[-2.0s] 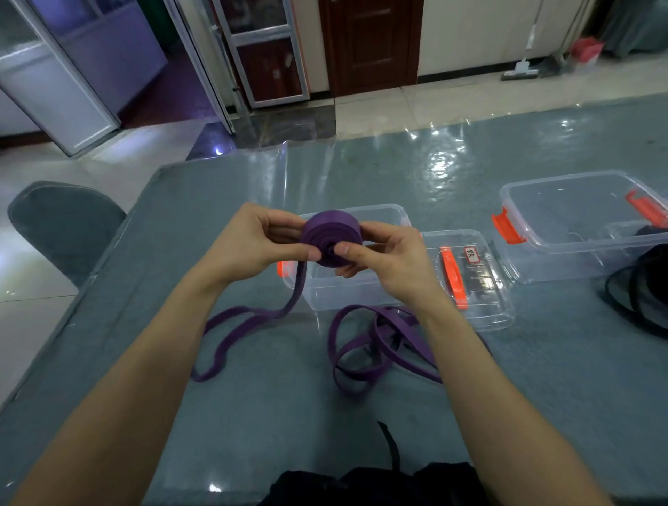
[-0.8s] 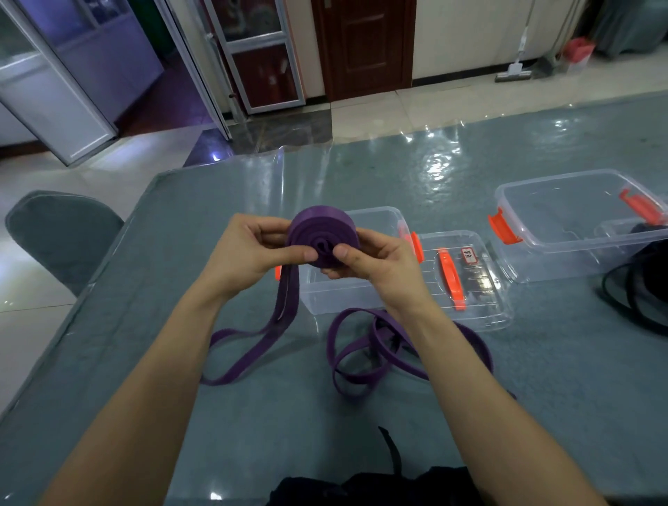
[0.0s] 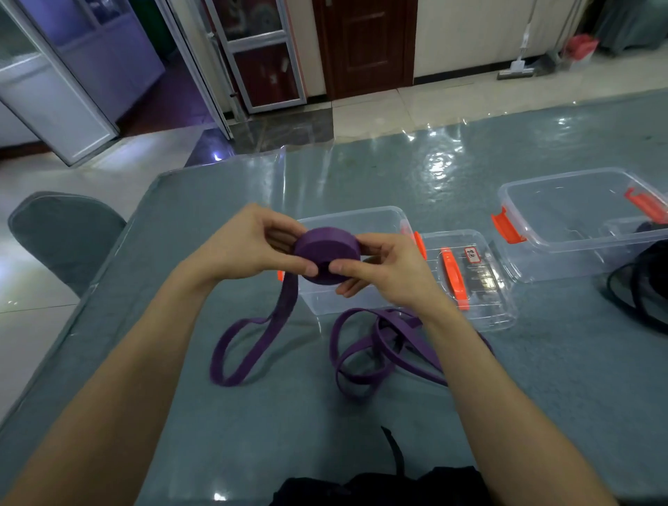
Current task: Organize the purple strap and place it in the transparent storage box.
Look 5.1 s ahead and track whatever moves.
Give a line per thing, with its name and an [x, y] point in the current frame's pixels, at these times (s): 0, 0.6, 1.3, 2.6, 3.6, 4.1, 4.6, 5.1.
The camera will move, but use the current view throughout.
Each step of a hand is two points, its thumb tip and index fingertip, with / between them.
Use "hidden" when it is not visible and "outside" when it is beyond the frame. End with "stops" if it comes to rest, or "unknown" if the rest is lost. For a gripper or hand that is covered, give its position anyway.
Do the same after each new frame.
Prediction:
purple strap: [327, 256] [340, 228] [306, 282] [239, 309] [240, 287] [236, 254] [245, 263] [242, 250]
left hand: [312, 276]/[319, 249] [311, 244]/[315, 228] [291, 289]/[298, 273] [225, 316]/[227, 303] [240, 286]/[246, 270] [223, 262]/[233, 241] [229, 261]/[234, 246] [230, 230]/[222, 225]
right hand: [332, 266]/[331, 249] [351, 236]/[345, 226] [321, 286]/[320, 271] [240, 327]/[258, 268] [254, 279]/[261, 266] [248, 261]/[256, 246] [249, 280]/[265, 258] [249, 252]/[258, 242]

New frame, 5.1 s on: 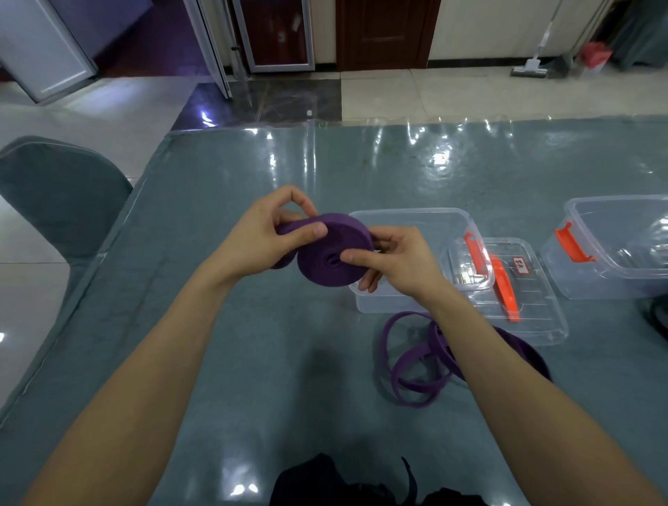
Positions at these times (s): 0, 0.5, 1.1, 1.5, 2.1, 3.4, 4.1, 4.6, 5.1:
purple strap: [333, 249] [344, 245] [379, 239] [407, 231] [409, 249] [388, 273] [397, 277] [403, 268] [403, 268]
left hand: [326, 227]/[312, 219] [307, 212]/[309, 222] [334, 232]/[338, 222] [369, 224]/[370, 210] [390, 242]/[396, 220] [383, 269]/[376, 262] [382, 269]/[368, 271] [408, 292]/[405, 279] [393, 378]/[394, 364]
right hand: [343, 254]/[344, 241] [358, 247]/[355, 244] [394, 244]/[388, 246] [421, 238]/[414, 240] [413, 244]/[425, 224] [390, 293]/[409, 268] [443, 266]/[439, 264] [494, 311]/[494, 295] [511, 392]/[509, 373]

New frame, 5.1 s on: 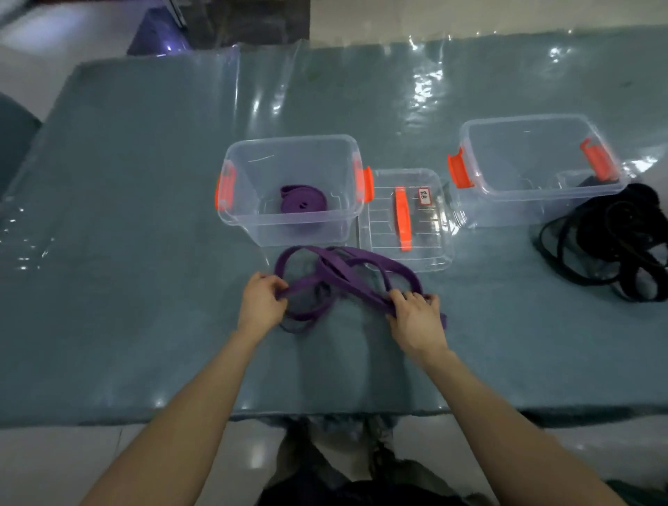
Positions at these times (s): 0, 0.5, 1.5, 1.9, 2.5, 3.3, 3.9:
purple strap: [339, 280] [276, 293] [248, 270] [258, 207] [280, 127] [259, 177] [341, 202]
left hand: [281, 306]/[285, 294] [207, 335]/[177, 291] [224, 85]/[261, 80] [297, 15]/outside outside outside [359, 109]/[374, 84]
right hand: [390, 315]/[393, 298] [346, 273]/[348, 258] outside outside unknown

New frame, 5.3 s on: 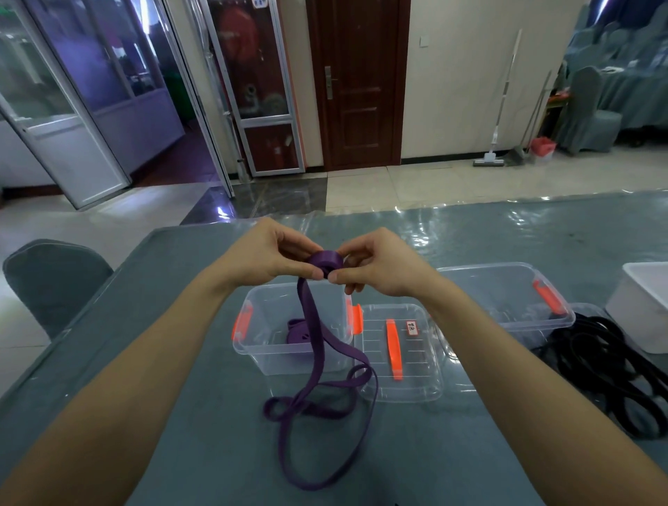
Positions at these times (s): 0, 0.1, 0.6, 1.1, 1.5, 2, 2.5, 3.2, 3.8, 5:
purple strap: [316, 318] [317, 315] [324, 298] [328, 281] [317, 284] [325, 184] [317, 204] [344, 287] [350, 254] [338, 262]
left hand: [321, 274]/[328, 252] [323, 272]/[328, 250] [331, 253]/[334, 232] [329, 246]/[331, 224] [323, 262]/[332, 242] [320, 179]/[314, 144] [321, 206]/[324, 176] [341, 295]/[340, 275] [344, 268]/[344, 245] [332, 264]/[338, 246]
right hand: [332, 276]/[332, 267] [333, 277]/[334, 268] [333, 264]/[338, 255] [332, 253]/[340, 243] [331, 269]/[337, 259] [334, 173]/[332, 160] [331, 203]/[328, 180] [351, 294]/[355, 273] [359, 266]/[364, 243] [348, 262]/[347, 250]

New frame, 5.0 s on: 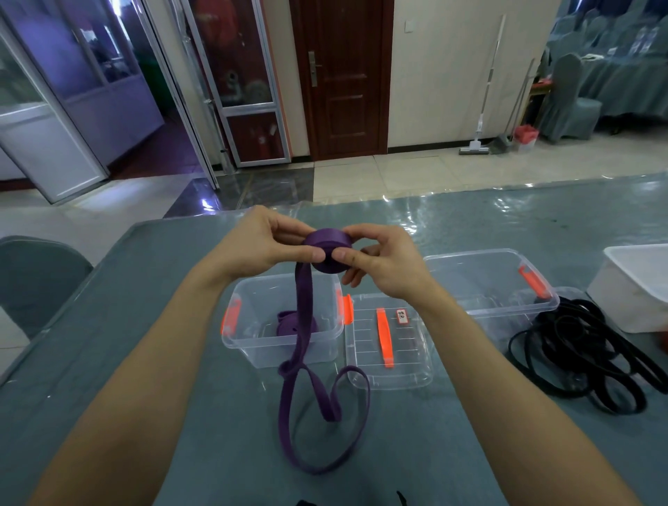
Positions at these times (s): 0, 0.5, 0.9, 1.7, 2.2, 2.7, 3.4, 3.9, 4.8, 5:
purple strap: [327, 251] [326, 246] [322, 227] [303, 224] [304, 283] [310, 232] [307, 268] [318, 245] [308, 300] [310, 304]
left hand: [320, 253]/[326, 235] [313, 260]/[319, 236] [309, 248]/[313, 228] [296, 239]/[299, 211] [297, 292]/[303, 273] [302, 253]/[300, 232] [301, 274]/[300, 255] [308, 261]/[305, 244] [303, 309]/[309, 291] [305, 315]/[306, 291]
right hand: [336, 251]/[335, 239] [335, 250]/[334, 237] [328, 238]/[329, 215] [320, 229]/[317, 213] [307, 282]/[310, 255] [336, 230]/[324, 231] [315, 264]/[317, 259] [336, 246]/[328, 248] [312, 306]/[323, 296] [313, 308]/[318, 297]

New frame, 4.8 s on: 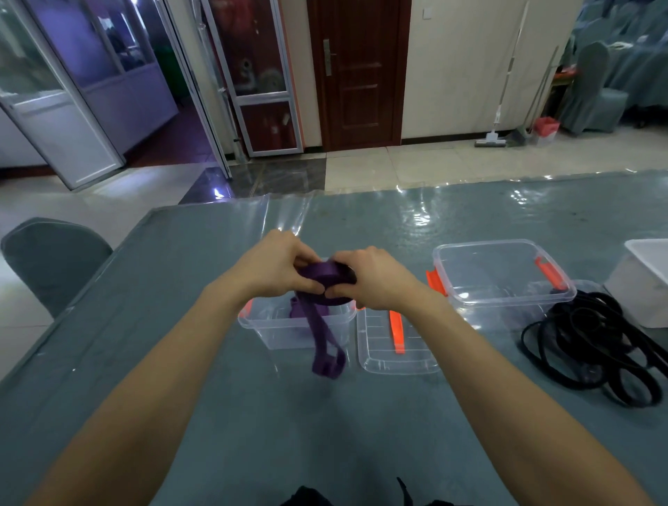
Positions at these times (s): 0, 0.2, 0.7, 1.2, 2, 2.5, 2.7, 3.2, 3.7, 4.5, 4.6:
purple strap: [326, 283] [327, 286] [324, 299] [309, 325] [379, 294] [391, 352] [380, 357] [365, 359] [340, 366] [318, 327] [315, 326]
left hand: [321, 291]/[327, 273] [323, 296]/[323, 273] [322, 307]/[319, 291] [307, 325]/[297, 288] [311, 398]/[316, 379] [264, 368]/[227, 384] [247, 396]/[250, 388] [191, 409]/[196, 391] [236, 421]/[240, 410] [309, 331]/[312, 318] [307, 329]/[310, 317]
right hand: [329, 289]/[340, 279] [330, 291]/[335, 280] [313, 325]/[322, 287] [303, 348]/[309, 286] [363, 313]/[387, 270] [376, 368]/[398, 337] [367, 372]/[388, 339] [352, 384]/[367, 338] [337, 397]/[334, 341] [325, 344]/[332, 290] [324, 338]/[332, 313]

